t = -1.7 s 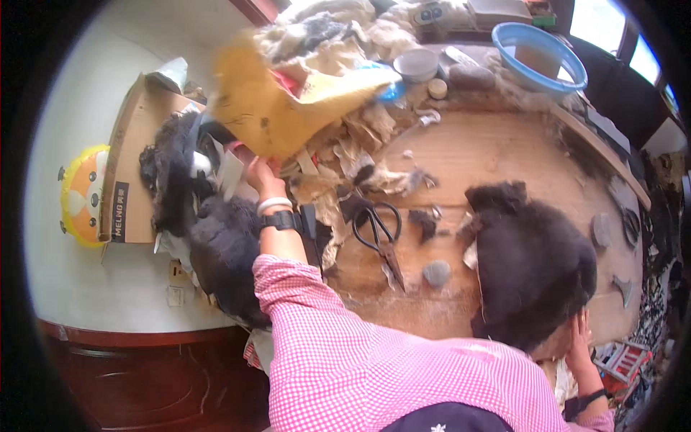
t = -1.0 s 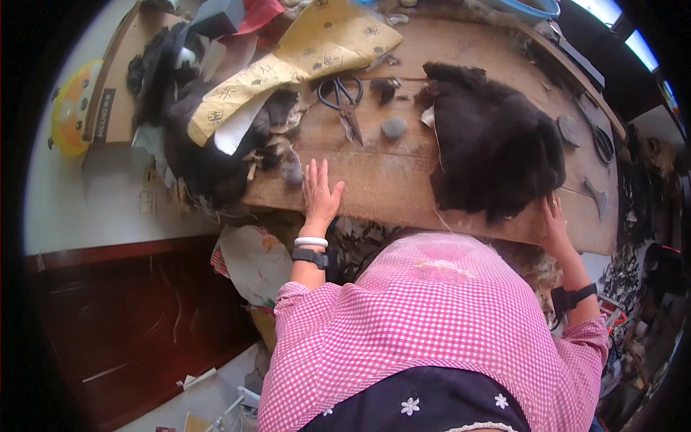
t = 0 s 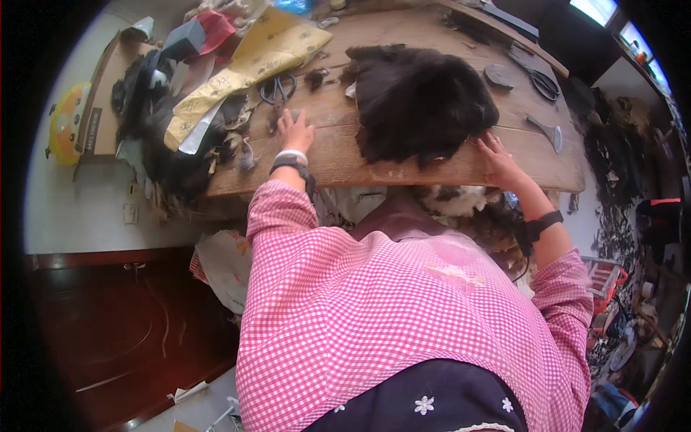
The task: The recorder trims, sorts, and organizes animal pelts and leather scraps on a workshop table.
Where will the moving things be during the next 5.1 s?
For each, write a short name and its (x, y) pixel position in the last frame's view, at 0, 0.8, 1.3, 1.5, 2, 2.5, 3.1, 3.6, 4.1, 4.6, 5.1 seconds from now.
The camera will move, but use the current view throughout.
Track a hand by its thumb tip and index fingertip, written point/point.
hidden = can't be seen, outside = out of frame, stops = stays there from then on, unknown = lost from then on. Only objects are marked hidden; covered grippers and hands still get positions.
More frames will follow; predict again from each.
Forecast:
black pelt with tan leather back: (421, 103) (445, 80) (366, 67) stops
small white paper sheet: (130, 154) (130, 154) (130, 154) (130, 154) (130, 154) (130, 154) (133, 138) (138, 136) (137, 140) stops
left hand: (315, 126)/(306, 109) (245, 160)/(232, 143) (170, 154)/(155, 156) (171, 154)/(160, 154) (165, 174)/(159, 175) (148, 147)/(143, 148) (139, 143)/(138, 144) (148, 137)/(145, 136) (149, 116)/(133, 110) (82, 135)/(69, 149) (152, 95)/(142, 80)
right hand: (491, 178)/(479, 139) (507, 70)/(507, 59) (359, 113)/(359, 107) (327, 106)/(328, 101) (335, 113)/(338, 108) (338, 125)/(338, 111) (343, 125)/(339, 111) (342, 122)/(342, 110) (326, 125)/(321, 108) (329, 127)/(322, 111) (343, 136)/(334, 117)

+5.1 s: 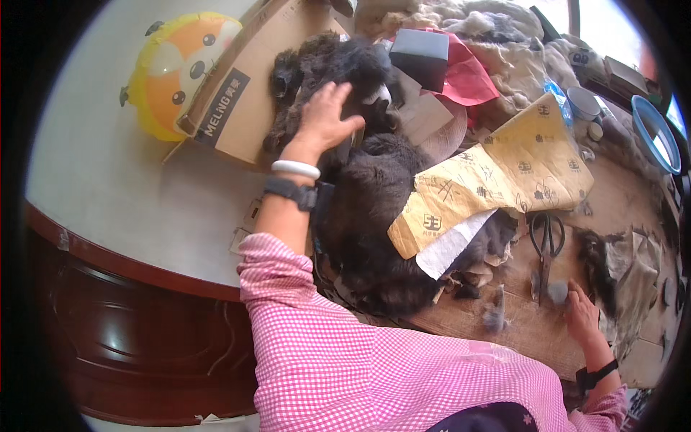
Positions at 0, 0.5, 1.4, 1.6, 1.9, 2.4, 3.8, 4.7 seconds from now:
bunch of dark fur scraps: (333, 84) (319, 77) (330, 87) (330, 88) (332, 81) (357, 53) (619, 168) (341, 81)
long white paper pattern: hidden hidden hidden hidden hidden hidden (349, 69) (231, 261)
left hand: (354, 120)/(341, 82) (300, 89)/(294, 87) (322, 140)/(306, 109) (320, 136)/(306, 104) (309, 109)/(303, 94) (320, 66)/(312, 47) (307, 100)/(305, 100) (197, 342)/(189, 333)
right hand: (569, 317)/(571, 294) (568, 323)/(571, 299) (575, 321)/(572, 291) (575, 321)/(572, 291) (574, 322)/(571, 291) (572, 324)/(571, 294) (658, 197)/(642, 184) (385, 192)/(359, 147)

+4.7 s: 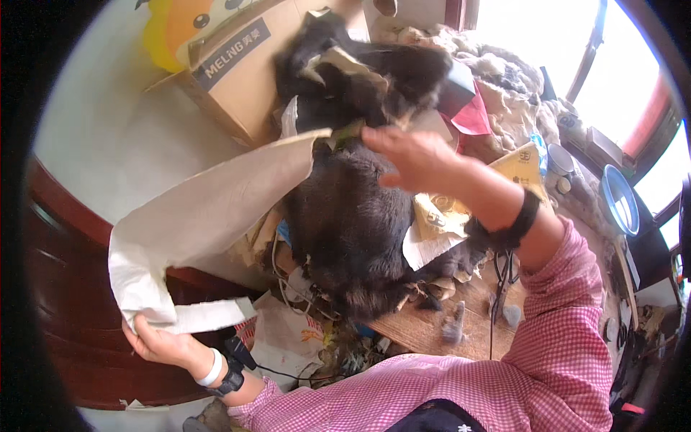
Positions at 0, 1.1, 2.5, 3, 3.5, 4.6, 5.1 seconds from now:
yellow printed paper pattern: (507, 178) (551, 214) (559, 222) stops
black pelt with tan leather back: (605, 340) (605, 340) (605, 340) (605, 340) (597, 352) (570, 366) (554, 381)
long white paper pattern: (205, 216) hidden (546, 235) stops
flat dark whetstone: hidden (618, 347) (607, 326) stops
fan-shaped metal scraper: hidden (613, 386) hidden (603, 367) (611, 369) stops
left hand: (137, 312)/(129, 299) (577, 265)/(585, 258) (490, 173)/(492, 142) (543, 380)/(566, 359) (546, 377)/(548, 373) (537, 386)/(544, 373) (530, 383)/(544, 364)
right hand: (385, 185)/(370, 134) (592, 409)/(598, 397) (597, 333)/(608, 315) (601, 362)/(607, 355) (604, 361)/(608, 356) (581, 344)/(584, 333) (584, 398)/(581, 389)

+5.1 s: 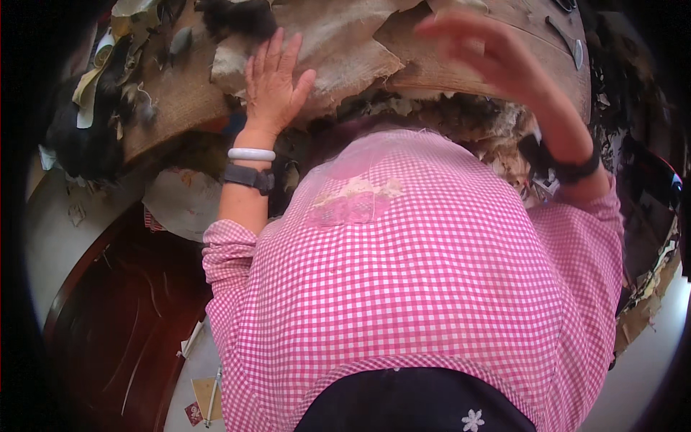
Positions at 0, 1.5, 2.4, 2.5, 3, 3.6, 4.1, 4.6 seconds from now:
black pelt with tan leather back: (324, 49) (317, 81) (317, 81) outside outside (378, 5) (367, 19) (323, 2)
left hand: (312, 75)/(301, 38) (369, 236)/(391, 198) (317, 69)/(315, 33) (306, 54)/(300, 14) outside (340, 76)/(340, 38) (263, 30)/(249, 16) outside
right hand: (443, 54)/(422, 36) (419, 237)/(421, 219) (427, 47)/(417, 10) (434, 24)/outside (480, 36)/(473, 32) (464, 56)/(456, 30) (461, 68)/(459, 43) (432, 55)/(428, 17)

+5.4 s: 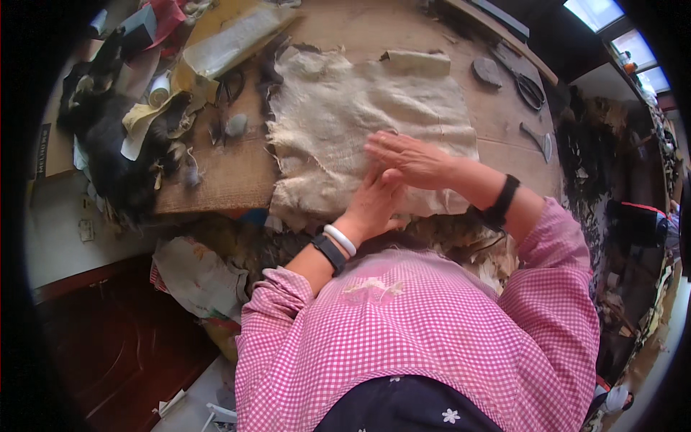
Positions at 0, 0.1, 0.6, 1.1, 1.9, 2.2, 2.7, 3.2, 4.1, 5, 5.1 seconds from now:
black pelt with tan leather back: (367, 132) (364, 133) (354, 134) (344, 131) (328, 139) (316, 139) (316, 135) (337, 138) (360, 139) (358, 125) (358, 126)
left hand: (401, 214)/(409, 174) (399, 211)/(413, 174) (402, 196)/(415, 174) (411, 209)/(420, 185) (383, 196)/(390, 172) (385, 194)/(390, 171) (389, 200)/(395, 181) (349, 197)/(334, 171) (404, 214)/(402, 170) (416, 201)/(428, 182) (417, 203)/(428, 183)
right hand: (390, 171)/(372, 141) (387, 149)/(369, 121) (362, 89)/(367, 69) (361, 69)/(365, 65) (325, 83)/(317, 59) (307, 78)/(317, 53) (307, 66)/(315, 58) (351, 76)/(341, 52) (427, 118)/(426, 87) (411, 66)/(416, 63) (411, 65)/(415, 62)

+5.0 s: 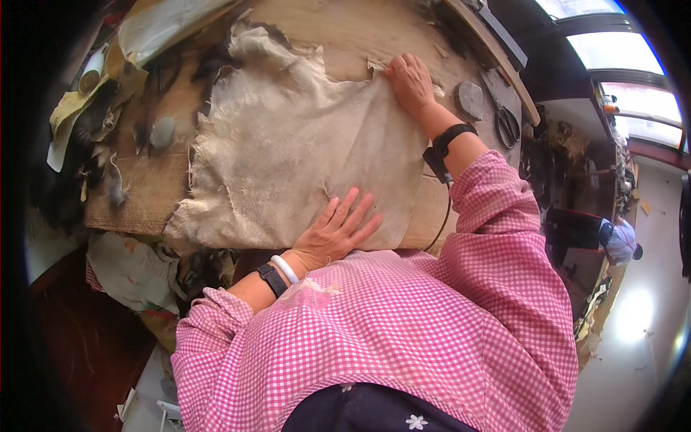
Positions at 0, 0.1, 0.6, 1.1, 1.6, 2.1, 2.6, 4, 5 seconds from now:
black pelt with tan leather back: (308, 151) (308, 152) (307, 152) (303, 151) (307, 150) (316, 150) (311, 152) (343, 162) (349, 163)
left hand: (360, 236)/(376, 217) (361, 238)/(376, 218) (361, 231)/(380, 215) (361, 241)/(375, 221) (357, 233)/(378, 217) (359, 235)/(378, 219) (360, 236)/(377, 221) (318, 230)/(336, 190) (327, 85)/(321, 80)
right hand: (384, 71)/(390, 68) (384, 70)/(390, 66) (383, 70)/(389, 63) (394, 55)/(390, 52) (370, 185)/(351, 154) (415, 74)/(425, 74) (416, 68)/(419, 63) (384, 235)/(370, 189) (405, 94)/(407, 86)

